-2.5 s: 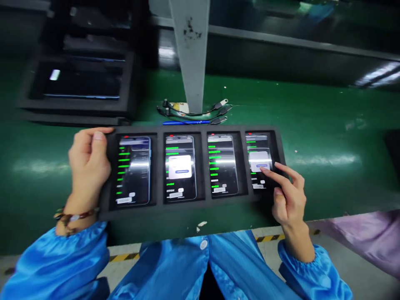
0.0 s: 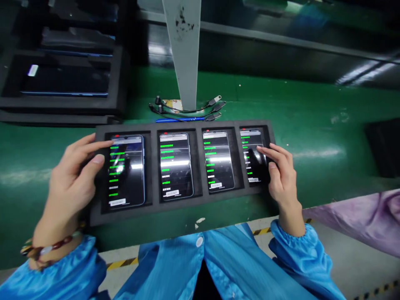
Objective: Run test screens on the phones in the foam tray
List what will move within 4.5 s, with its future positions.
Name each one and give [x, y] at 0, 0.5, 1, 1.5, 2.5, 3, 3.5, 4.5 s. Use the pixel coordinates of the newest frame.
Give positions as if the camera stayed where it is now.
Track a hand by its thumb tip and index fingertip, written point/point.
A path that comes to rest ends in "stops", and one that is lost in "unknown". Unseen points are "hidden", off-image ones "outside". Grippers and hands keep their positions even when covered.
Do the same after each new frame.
left hand: [108, 156]/[115, 146] [115, 157]/[125, 149] [160, 168]/[174, 158] [160, 167]/[173, 158] [100, 166]/[100, 142] [116, 170]/[97, 139] [115, 181]/[95, 144] [66, 169]/[69, 140]
right hand: [270, 164]/[260, 149] [269, 167]/[258, 155] [234, 169]/[225, 154] [257, 169]/[249, 152] [211, 195]/[194, 181] [230, 186]/[214, 170] [288, 165]/[280, 150] [286, 161]/[289, 147]

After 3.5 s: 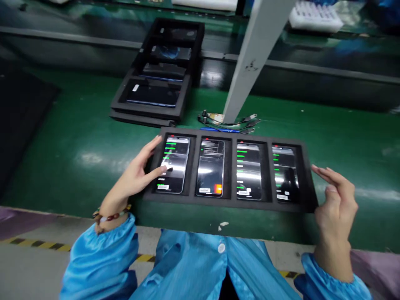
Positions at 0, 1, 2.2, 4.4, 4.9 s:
black foam tray with four phones: [230, 168] [230, 168] [391, 184] stops
black foam phone tray: [166, 63] [166, 63] [166, 63] [165, 59] [161, 130]
blue smartphone: [177, 34] [177, 34] hidden [177, 29] [145, 60]
silver-edged smartphone: [171, 52] [171, 52] [171, 52] [172, 52] [156, 90]
silver-edged smartphone: [164, 72] [164, 72] [164, 72] [165, 71] [165, 120]
blue smartphone: [152, 94] [152, 94] [152, 94] [156, 93] [176, 155]
left hand: [167, 168]/[161, 138] [149, 150]/[151, 132] [153, 152]/[148, 138] [136, 74]/[128, 68] [145, 168]/[142, 153]
right hand: [327, 186]/[317, 170] [324, 183]/[328, 170] [268, 202]/[257, 189] [337, 204]/[318, 192] [224, 190]/[216, 173]

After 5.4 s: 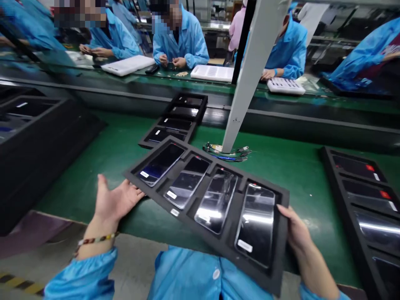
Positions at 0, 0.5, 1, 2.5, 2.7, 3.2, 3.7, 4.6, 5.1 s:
black foam phone tray: [205, 192] [225, 190] stops
blue smartphone: [160, 163] [185, 178] [187, 172] [188, 175] [188, 175] [188, 175] [188, 175] [185, 174] [182, 178]
silver-edged smartphone: [187, 181] [210, 189] [209, 194] [209, 183] [209, 188] stops
silver-edged smartphone: [217, 199] [242, 194] [241, 197] [235, 190] stops
blue smartphone: [257, 223] [271, 196] [269, 195] [267, 192] [267, 192] [267, 192] [267, 192] [265, 189] [267, 193]
left hand: [106, 169]/[142, 171] [168, 184]/[161, 183] [189, 184]/[186, 173] [220, 182]/[217, 173] [210, 182]/[209, 169] [203, 200]/[208, 199] [179, 181]/[183, 177] [187, 186]/[188, 168] [186, 184]/[187, 167]

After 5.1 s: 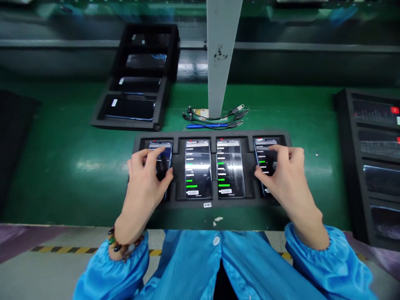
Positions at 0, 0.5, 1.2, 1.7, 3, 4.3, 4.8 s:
blue smartphone: [159, 165] [157, 170] [155, 168] [156, 179] stops
silver-edged smartphone: [198, 169] [198, 169] [198, 169] [198, 163] [194, 189] stops
silver-edged smartphone: [230, 168] [230, 168] [230, 167] [227, 161] [236, 183] stops
blue smartphone: [267, 163] [269, 163] [278, 175] stops
left hand: [169, 168]/[165, 148] [155, 173]/[145, 155] [165, 168]/[153, 146] [201, 175]/[201, 151] [159, 193]/[159, 183] [156, 196]/[161, 184] [141, 191]/[144, 184]
right hand: [259, 167]/[268, 149] [256, 167]/[268, 148] [235, 175]/[242, 159] [223, 167]/[223, 156] [297, 187]/[292, 185] [311, 184]/[300, 182] [297, 171]/[284, 168]

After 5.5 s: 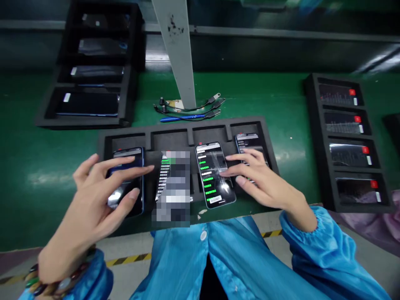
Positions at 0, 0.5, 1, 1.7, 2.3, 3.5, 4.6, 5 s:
left hand: [135, 187]/[147, 170] [100, 185]/[108, 174] [132, 202]/[145, 186] [128, 210]/[143, 193] [141, 206]/[159, 186] [142, 154]/[150, 144] [313, 131]/[278, 130] [254, 137]/[245, 135]
right hand: [239, 173]/[224, 169] [273, 157]/[255, 154] [272, 161]/[256, 153] [245, 175]/[228, 168] [274, 171]/[259, 165] [242, 165]/[227, 154] unknown

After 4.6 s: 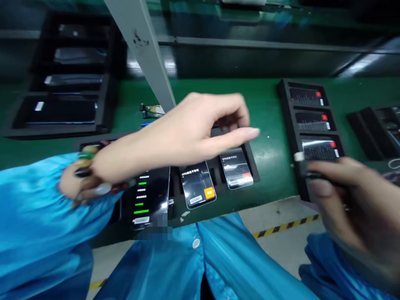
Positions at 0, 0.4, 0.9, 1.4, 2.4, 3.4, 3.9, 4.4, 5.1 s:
short black USB adapter cable: [177, 113] [177, 113] [177, 113] [184, 111] [234, 233] [208, 211] [208, 212] [209, 210] [212, 212]
left hand: [257, 129]/[241, 130] [232, 137]/[226, 137] [233, 136]/[228, 137] [186, 118]/[184, 122] unknown

